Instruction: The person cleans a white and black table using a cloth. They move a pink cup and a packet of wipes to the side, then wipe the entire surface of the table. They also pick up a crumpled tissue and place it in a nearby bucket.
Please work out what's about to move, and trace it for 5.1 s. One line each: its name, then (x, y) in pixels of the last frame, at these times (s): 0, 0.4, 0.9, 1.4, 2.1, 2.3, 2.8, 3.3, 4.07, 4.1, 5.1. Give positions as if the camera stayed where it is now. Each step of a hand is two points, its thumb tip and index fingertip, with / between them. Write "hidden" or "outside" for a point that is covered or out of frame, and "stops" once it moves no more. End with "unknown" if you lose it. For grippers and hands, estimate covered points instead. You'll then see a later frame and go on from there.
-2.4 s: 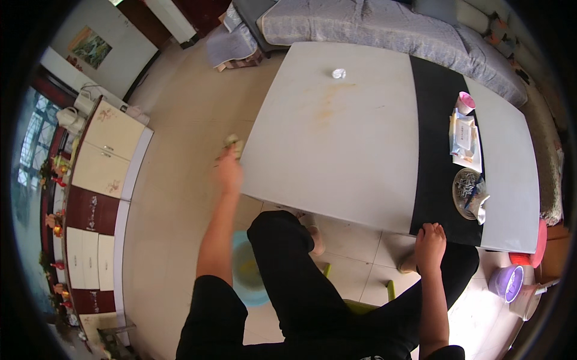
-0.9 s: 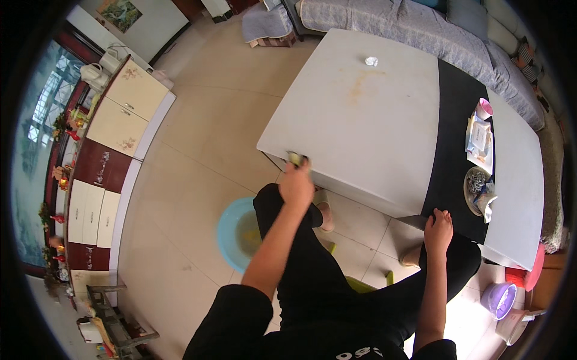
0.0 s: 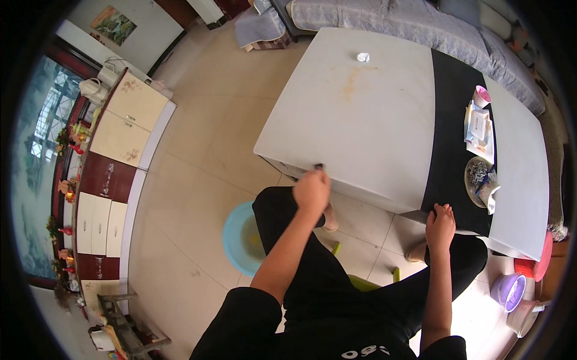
gray and yellow cloth: (319, 168) (291, 159) (302, 161) (319, 173) (285, 170) (321, 182) (324, 182) (301, 175) (271, 133) (277, 139) (267, 131)
left hand: (323, 173)/(319, 179) (299, 164)/(297, 169) (307, 165)/(305, 169) (316, 168)/(311, 170) (286, 159)/(283, 167) (312, 169)/(307, 177) (312, 166)/(308, 173) (300, 163)/(297, 172) (277, 145)/(268, 133) (282, 149)/(275, 135) (275, 142)/(262, 130)

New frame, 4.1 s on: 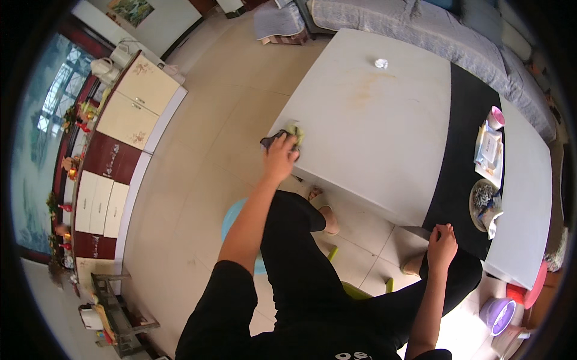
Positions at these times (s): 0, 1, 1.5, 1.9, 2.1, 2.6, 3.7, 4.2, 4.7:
gray and yellow cloth: (286, 139) (276, 128) (334, 163) (403, 203) (376, 181) (439, 216) (327, 140) (319, 122) (424, 171)
left hand: (290, 149)/(284, 134) (283, 141)/(271, 127) (335, 183)/(338, 159) (410, 231)/(416, 212) (376, 187)/(380, 173) (435, 229)/(443, 210) (334, 147)/(325, 135) (322, 138)/(323, 124) (429, 191)/(435, 175)
right hand: (438, 230)/(440, 228) (443, 227)/(443, 229) (438, 225)/(439, 229) (458, 241)/(459, 235) (452, 257)/(452, 251) (425, 286)/(427, 278) (412, 270)/(412, 263) (415, 264)/(415, 257) (406, 260)/(407, 253)

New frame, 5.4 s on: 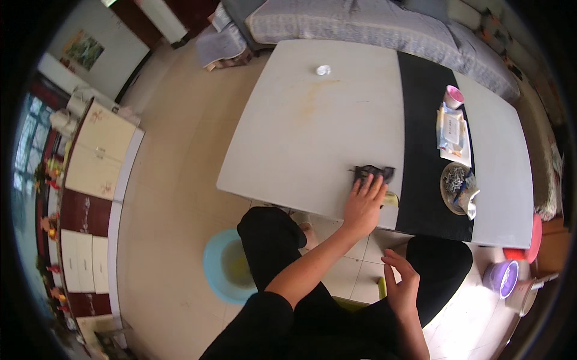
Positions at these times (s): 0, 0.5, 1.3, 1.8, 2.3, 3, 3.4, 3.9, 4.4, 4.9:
gray and yellow cloth: (374, 183) (273, 173) (270, 159) (350, 172) (387, 154) (349, 144) (386, 173) (380, 154) (403, 143) (408, 119)
left hand: (375, 202)/(383, 185) (285, 184)/(274, 167) (284, 169)/(276, 150) (351, 195)/(370, 178) (386, 173)/(393, 155) (351, 158)/(355, 136) (382, 191)/(397, 174) (373, 172)/(391, 156) (398, 159)/(414, 146) (406, 133)/(419, 121)
right hand: (387, 267)/(385, 260) (382, 265)/(380, 259) (396, 242)/(396, 234) (365, 251)/(364, 249) (362, 267)/(358, 257) (445, 211)/(449, 200) (439, 206)/(443, 195) stops

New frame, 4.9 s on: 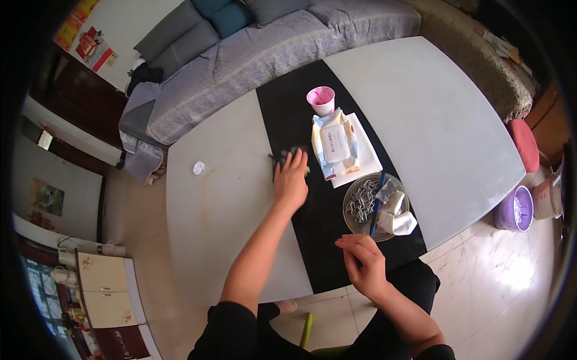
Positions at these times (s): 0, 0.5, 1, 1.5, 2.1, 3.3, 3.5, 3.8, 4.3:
gray and yellow cloth: (289, 161) (278, 207) (275, 225) (259, 225) (248, 207) (245, 216) (246, 223) (265, 238) (259, 261)
left hand: (296, 177)/(302, 155) (286, 224)/(289, 200) (281, 247)/(284, 219) (267, 247)/(267, 220) (258, 223)/(255, 199) (243, 247)/(245, 224) (240, 245)/(239, 222) (260, 246)/(257, 233) (249, 269)/(237, 255)
right hand: (348, 251)/(341, 243) (347, 249)/(340, 242) (337, 248)/(332, 241) (327, 249)/(317, 244) (333, 245)/(324, 241) (270, 237)/(267, 230) (269, 242)/(268, 238) (273, 236)/(269, 230) (278, 245)/(273, 237)

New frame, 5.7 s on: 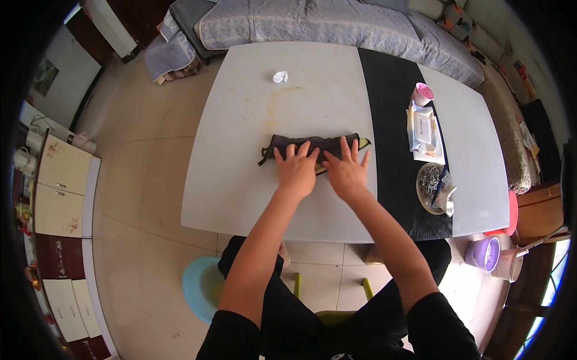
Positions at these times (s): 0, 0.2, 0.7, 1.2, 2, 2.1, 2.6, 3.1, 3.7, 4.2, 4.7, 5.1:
gray and yellow cloth: (316, 149) (327, 183) (276, 173) (270, 163) (248, 126) (243, 124) (220, 118) (238, 140) (309, 109) (282, 146) (269, 131) (260, 128)
left hand: (310, 164)/(314, 150) (327, 207)/(334, 190) (272, 196)/(276, 178) (265, 186)/(274, 165) (247, 146)/(250, 130) (239, 145)/(242, 129) (214, 136)/(218, 120) (234, 162)/(241, 147) (309, 122)/(312, 112) (277, 162)/(279, 148) (266, 151)/(269, 136) (259, 141)/(261, 134)
right hand: (327, 166)/(330, 152) (340, 211)/(343, 193) (291, 195)/(288, 179) (292, 181)/(286, 165) (259, 145)/(257, 132) (251, 143)/(251, 133) (226, 133)/(224, 121) (252, 160)/(249, 145) (321, 127)/(318, 115) (289, 169)/(288, 153) (280, 150)/(280, 143) (272, 150)/(271, 147)

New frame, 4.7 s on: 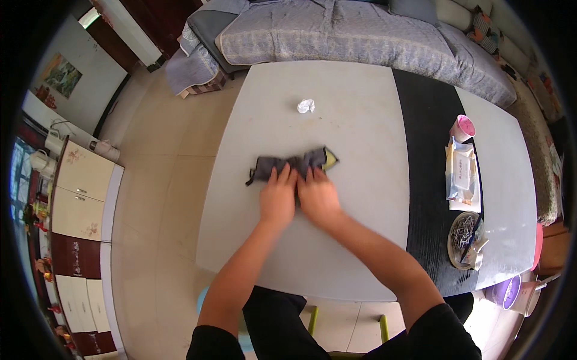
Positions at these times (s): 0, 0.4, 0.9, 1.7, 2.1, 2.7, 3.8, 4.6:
gray and yellow cloth: (292, 166) (283, 162) (249, 187) (233, 176) (244, 127) (265, 223) (302, 238) (387, 271)
crumpled white tissue: (306, 106) (306, 106) (306, 106) (306, 106) (306, 106) (306, 106) (411, 246) (484, 316)
left hand: (289, 189)/(292, 171) (281, 178)/(284, 169) (248, 201)/(249, 192) (230, 192)/(232, 181) (243, 143)/(246, 134) (268, 243)/(262, 229) (317, 257)/(305, 246) (376, 284)/(373, 279)
right hand: (305, 190)/(305, 181) (295, 189)/(294, 185) (265, 209)/(264, 204) (238, 203)/(239, 195) (254, 149)/(253, 147) (319, 106)/(310, 100) (410, 239)/(409, 233) (484, 313)/(485, 312)

